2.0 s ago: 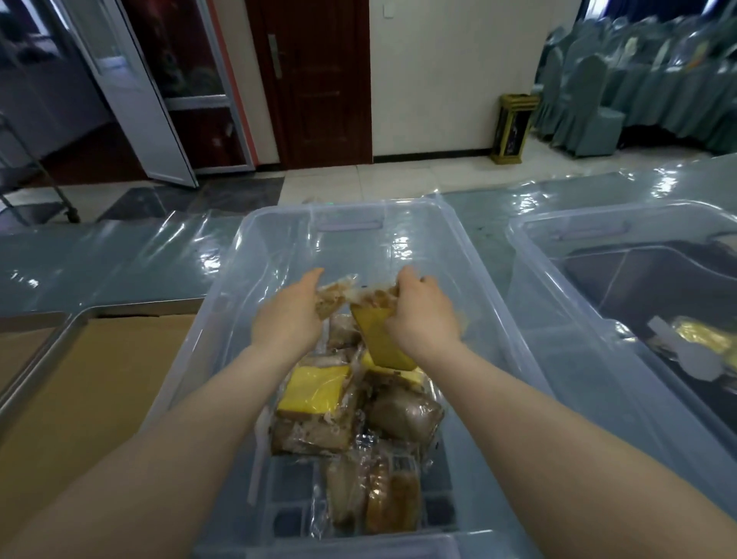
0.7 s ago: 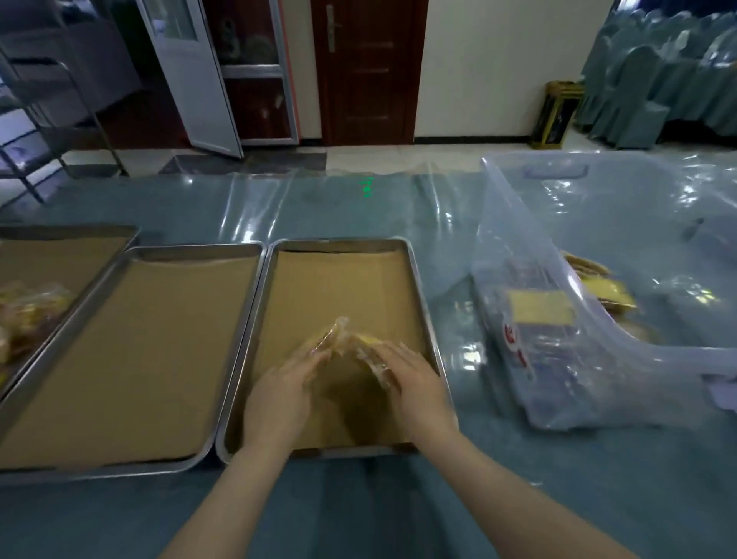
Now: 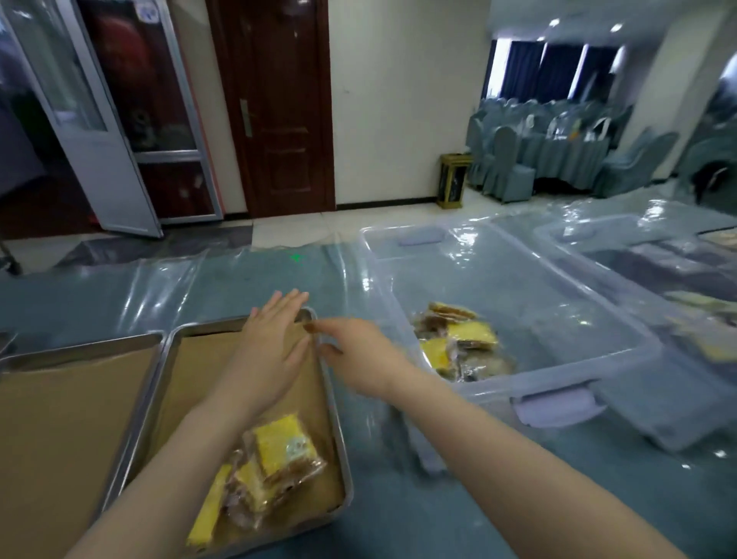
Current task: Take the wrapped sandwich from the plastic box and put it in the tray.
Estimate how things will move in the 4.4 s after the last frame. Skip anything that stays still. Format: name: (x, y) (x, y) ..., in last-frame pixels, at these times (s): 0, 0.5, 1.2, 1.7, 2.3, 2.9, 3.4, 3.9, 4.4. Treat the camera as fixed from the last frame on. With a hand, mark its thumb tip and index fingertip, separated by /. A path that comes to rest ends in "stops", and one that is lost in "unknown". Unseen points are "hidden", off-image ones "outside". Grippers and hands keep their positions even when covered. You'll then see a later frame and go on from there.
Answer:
wrapped yellow sandwich: (435, 353) (435, 353) (435, 353) (433, 349) (429, 340) (418, 327) (434, 254) (331, 253) (216, 422)
wrapped yellow sandwich: (453, 311) hidden hidden (455, 306) (466, 313) (466, 308) (480, 251) (390, 235) (276, 374)
left hand: (308, 330)/(305, 287) (470, 288)/(464, 254) (440, 337)/(423, 312) (451, 370)/(423, 343) (445, 325)/(411, 310) (411, 300)/(399, 309) (430, 228)/(418, 231) (312, 221)/(305, 225) (192, 404)/(190, 406)
right hand: (324, 343)/(306, 322) (498, 283)/(478, 275) (450, 313)/(452, 297) (456, 314)/(445, 306) (484, 351)/(455, 307) (487, 313)/(471, 303) (494, 269)/(486, 230) (413, 255)/(404, 207) (302, 402)/(276, 352)

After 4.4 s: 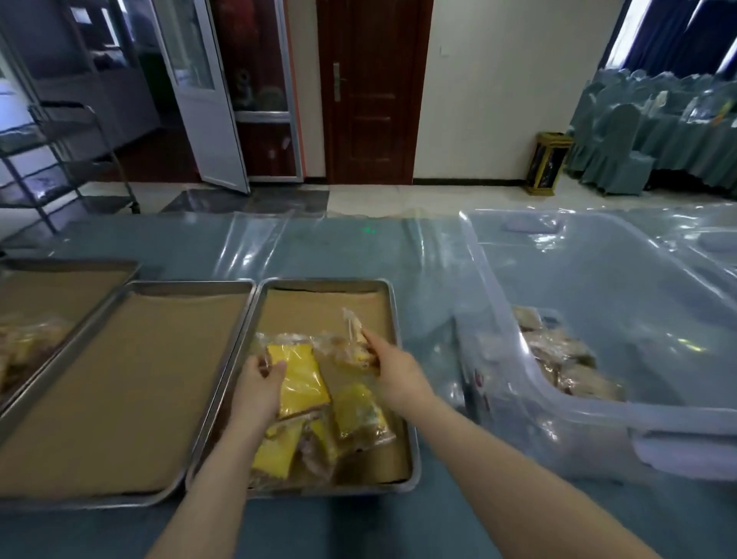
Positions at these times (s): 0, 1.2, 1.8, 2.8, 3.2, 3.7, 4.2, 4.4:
wrapped yellow sandwich: (298, 377) (275, 411) stops
wrapped yellow sandwich: (357, 343) (359, 375) stops
bunch of wrapped brown sandwiches: (550, 346) (550, 346) (550, 346) (524, 339) (540, 332) (524, 342) (531, 334) (528, 330)
small wrapped orange bread: (593, 433) (593, 433) (593, 433) (551, 369) (546, 376) (541, 384) (554, 364) (548, 353)
left hand: (280, 356)/(277, 357) (456, 293)/(445, 251) (527, 314)/(504, 264) (525, 318)/(505, 279) (542, 329)/(533, 300) (505, 363)/(490, 322) (520, 346)/(501, 325) (515, 328)/(509, 312)
right hand: (379, 376)/(360, 322) (506, 282)/(495, 260) (585, 387)/(542, 353) (554, 346)/(544, 321) (547, 358)/(537, 342) (537, 356)/(530, 328) (555, 335)/(545, 330) (557, 323)/(543, 320)

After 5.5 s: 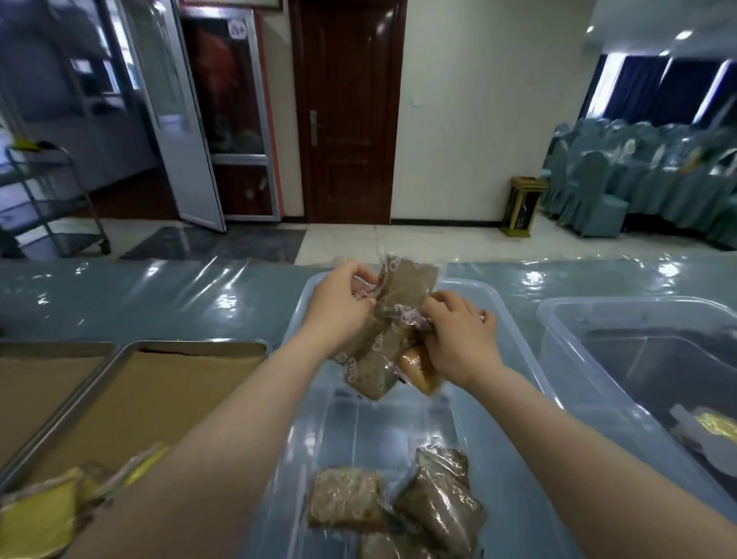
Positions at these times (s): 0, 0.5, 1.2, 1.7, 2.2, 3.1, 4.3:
bunch of wrapped brown sandwiches: (387, 328) outside outside outside outside outside outside
small wrapped orange bread: (419, 367) outside outside outside outside outside outside
left hand: (372, 298)/(377, 284) outside outside outside outside outside outside
right hand: (432, 327)/(419, 315) (25, 374)/outside outside outside outside outside outside

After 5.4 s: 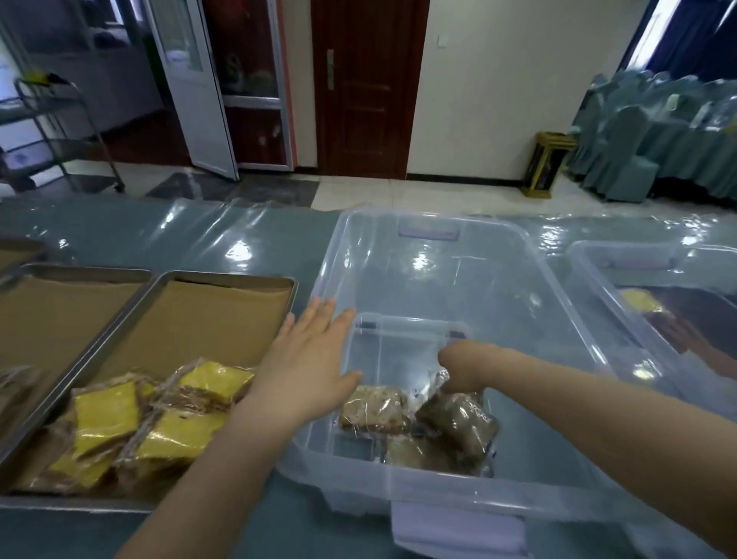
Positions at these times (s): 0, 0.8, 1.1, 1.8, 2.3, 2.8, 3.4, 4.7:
bunch of wrapped brown sandwiches: (443, 424) (445, 372) (422, 440) (416, 445) (387, 427) (419, 356) (234, 271) outside
left hand: (363, 359)/(351, 291) (358, 359)/(352, 301) (355, 359)/(351, 305) (353, 358)/(348, 306) (348, 360)/(344, 311) (361, 355)/(359, 292) (110, 329)/(137, 250) outside
right hand: (443, 388)/(455, 376) (445, 355)/(436, 343) (418, 441)/(414, 414) (409, 449)/(405, 419) (379, 443)/(379, 398) (413, 380)/(433, 331) (214, 323)/(267, 258) outside

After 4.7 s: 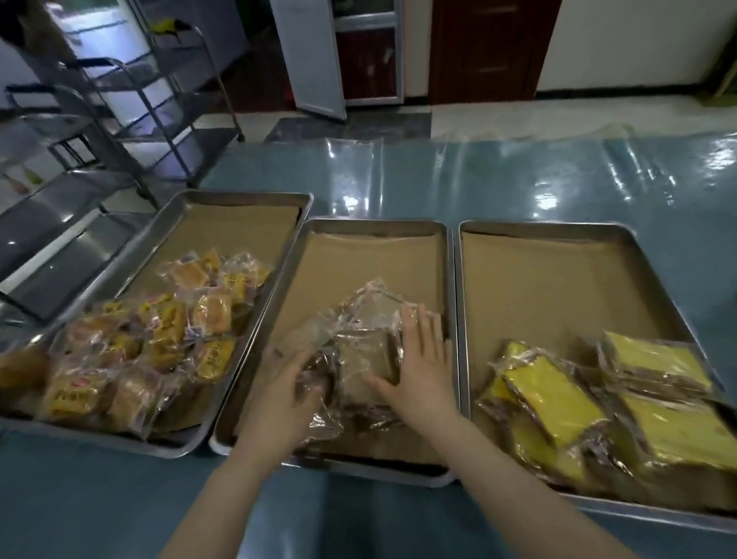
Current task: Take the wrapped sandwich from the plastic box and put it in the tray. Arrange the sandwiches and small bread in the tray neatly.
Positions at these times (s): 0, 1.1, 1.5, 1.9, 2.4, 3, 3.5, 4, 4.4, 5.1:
wrapped yellow sandwich: (554, 398) (554, 398) (554, 385) (521, 327) (516, 256) (512, 249) stops
wrapped yellow sandwich: (656, 361) (656, 361) (644, 357) (613, 315) (583, 255) stops
wrapped yellow sandwich: hidden hidden hidden hidden (517, 368) (517, 368) (520, 379) (503, 338) (524, 313) (503, 294)
wrapped yellow sandwich with a dark spot: hidden hidden hidden (586, 366) (586, 366) (586, 366) (588, 350) (572, 323) (586, 311) (594, 309)
bunch of wrapped brown sandwiches: (334, 375) (311, 378) stops
left hand: (323, 383)/(325, 340) (391, 428)/(395, 378) (559, 420)/(566, 371) (552, 350)/(522, 312) (540, 275)/(528, 246) (530, 284)/(521, 253) (520, 358)/(519, 329) (486, 317)/(513, 300) (499, 314)/(492, 286) (544, 313)/(531, 282)
right hand: (360, 375)/(406, 304) (529, 455)/(531, 424) (662, 384)/(655, 353) (627, 334)/(601, 316) (556, 285)/(561, 251) (557, 287)/(558, 263) (606, 353)/(597, 323) (638, 347)/(601, 336) (607, 337)/(599, 308) (612, 327)/(589, 284)

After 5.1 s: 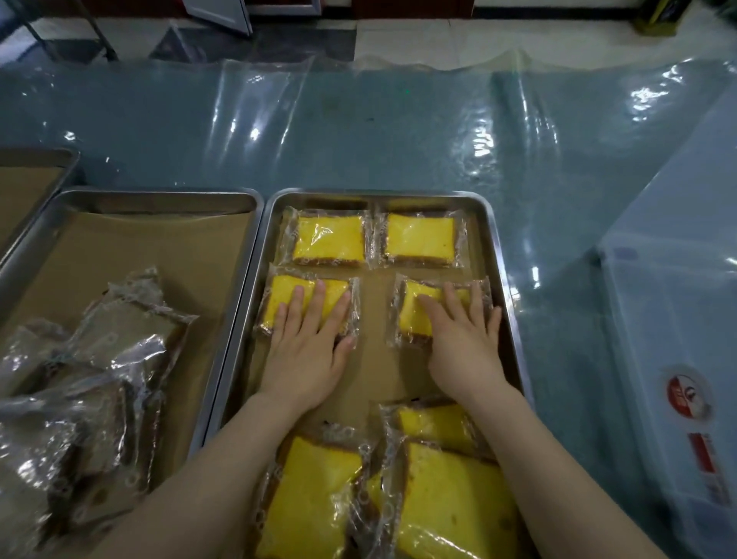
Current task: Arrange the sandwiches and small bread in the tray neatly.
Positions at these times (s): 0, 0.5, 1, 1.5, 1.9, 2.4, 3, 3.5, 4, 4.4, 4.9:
wrapped yellow sandwich: (306, 304) (314, 291) stops
wrapped yellow sandwich with a dark spot: (434, 309) (418, 294) (424, 314) stops
wrapped yellow sandwich: (311, 500) (311, 500) (316, 501) (297, 476) (298, 467) (297, 431) (297, 412) (314, 388) stops
wrapped yellow sandwich: (438, 424) (438, 424) (435, 451) (451, 399) (407, 380) (421, 419) (439, 410) (433, 388) stops
wrapped yellow sandwich: (457, 507) (457, 507) (457, 507) (457, 507) (457, 507) (457, 507) (457, 507) (457, 507) (457, 507) outside (443, 506)
wrapped yellow sandwich: hidden hidden (398, 527) (398, 527) (398, 527) (398, 527) (398, 527) (398, 527) (398, 527) outside outside
left hand: (351, 332)/(344, 285) (360, 323)/(347, 273) (315, 486)/(323, 430) (276, 457)/(255, 411) (334, 516)/(320, 441) (340, 485)/(314, 399) (242, 472)/(277, 397) (324, 423)/(313, 367) (324, 460)/(318, 422) (359, 529)/(345, 551) (264, 537)/(274, 467)
right hand: (443, 338)/(422, 283) (378, 331)/(392, 276) (418, 460)/(411, 406) (489, 393)/(496, 379) (399, 424)/(397, 372) (439, 450)/(422, 418) (449, 369)/(454, 332) (403, 430)/(400, 363) (447, 445)/(444, 439) (449, 556)/(457, 485) (432, 493)/(443, 423)

